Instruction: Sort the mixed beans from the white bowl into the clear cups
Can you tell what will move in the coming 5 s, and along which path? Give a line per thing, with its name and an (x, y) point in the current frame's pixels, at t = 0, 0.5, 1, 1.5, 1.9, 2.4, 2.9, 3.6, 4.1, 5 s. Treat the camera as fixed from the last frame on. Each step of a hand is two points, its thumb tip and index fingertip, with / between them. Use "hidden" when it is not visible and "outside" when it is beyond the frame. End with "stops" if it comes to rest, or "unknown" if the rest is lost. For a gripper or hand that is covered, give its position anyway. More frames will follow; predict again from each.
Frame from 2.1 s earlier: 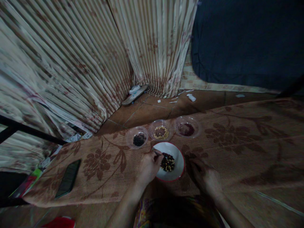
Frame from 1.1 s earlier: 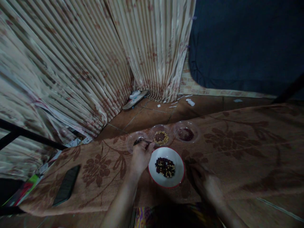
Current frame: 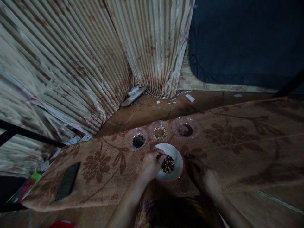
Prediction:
metal tweezers: (161, 153) (161, 153) (161, 153) (161, 153) (161, 153) (161, 153) (161, 153) (150, 135) (158, 149) (162, 155)
left hand: (165, 156)/(167, 157) (165, 155)/(167, 155) (164, 156)/(167, 155) (165, 156)/(167, 156) (164, 155)/(166, 157) (165, 155)/(166, 157) (164, 155)/(167, 157) (155, 136)/(156, 136) (160, 150)/(161, 151) (165, 158)/(167, 158)

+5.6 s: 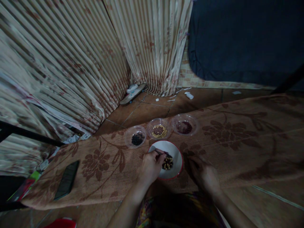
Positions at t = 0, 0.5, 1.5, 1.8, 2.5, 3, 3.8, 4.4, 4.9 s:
metal tweezers: (160, 153) (158, 152) (159, 153) (159, 153) (145, 134) (145, 133) (156, 152) stops
left hand: (164, 155)/(166, 155) (162, 154)/(164, 154) (163, 155)/(165, 155) (163, 155)/(165, 155) (152, 134)/(153, 136) (151, 135)/(152, 137) (160, 155)/(161, 155) stops

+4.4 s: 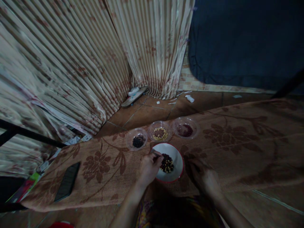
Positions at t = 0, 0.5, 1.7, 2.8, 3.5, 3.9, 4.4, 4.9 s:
metal tweezers: (158, 155) (158, 154) (154, 149) (159, 155) (162, 157) (162, 157) (158, 155) (160, 156)
left hand: (162, 157)/(163, 157) (162, 157)/(163, 157) (157, 151)/(157, 151) (164, 158)/(165, 158) stops

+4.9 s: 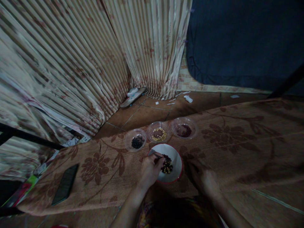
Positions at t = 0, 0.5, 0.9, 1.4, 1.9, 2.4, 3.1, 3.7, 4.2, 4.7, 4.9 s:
metal tweezers: (160, 157) (159, 157) (159, 157) (157, 155) (145, 132) (156, 151) (160, 154) (159, 154) (159, 155) (158, 154) (153, 146)
left hand: (163, 159)/(165, 159) (163, 159)/(165, 158) (163, 159)/(164, 158) (162, 158)/(163, 158) (150, 132)/(151, 135) (161, 153)/(162, 154) (164, 157)/(165, 157) (163, 157)/(165, 157) (163, 157)/(165, 157) (162, 156)/(163, 157) (156, 146)/(157, 147)

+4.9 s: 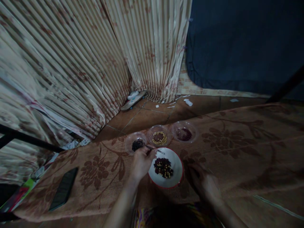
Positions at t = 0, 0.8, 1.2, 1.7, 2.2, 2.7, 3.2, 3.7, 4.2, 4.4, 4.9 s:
metal tweezers: (153, 149) (158, 158) (160, 159) (161, 159) (160, 159) (155, 149) (148, 141) (156, 157) stops
left hand: (157, 150)/(157, 151) (162, 160)/(163, 161) (164, 161)/(165, 162) (164, 162)/(165, 163) (164, 161)/(165, 162) (158, 151)/(158, 152) (155, 143)/(155, 144) (159, 159)/(160, 161) stops

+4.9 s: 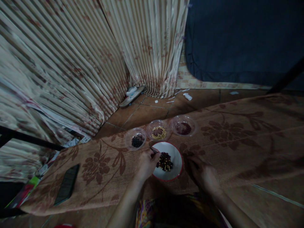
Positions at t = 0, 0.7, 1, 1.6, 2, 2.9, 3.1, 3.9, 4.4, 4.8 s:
metal tweezers: (155, 151) (144, 134) (148, 139) (159, 153) (160, 154) (160, 153) (160, 153) (145, 137) (156, 146) (161, 153)
left hand: (159, 154)/(161, 157) (151, 135)/(151, 137) unknown

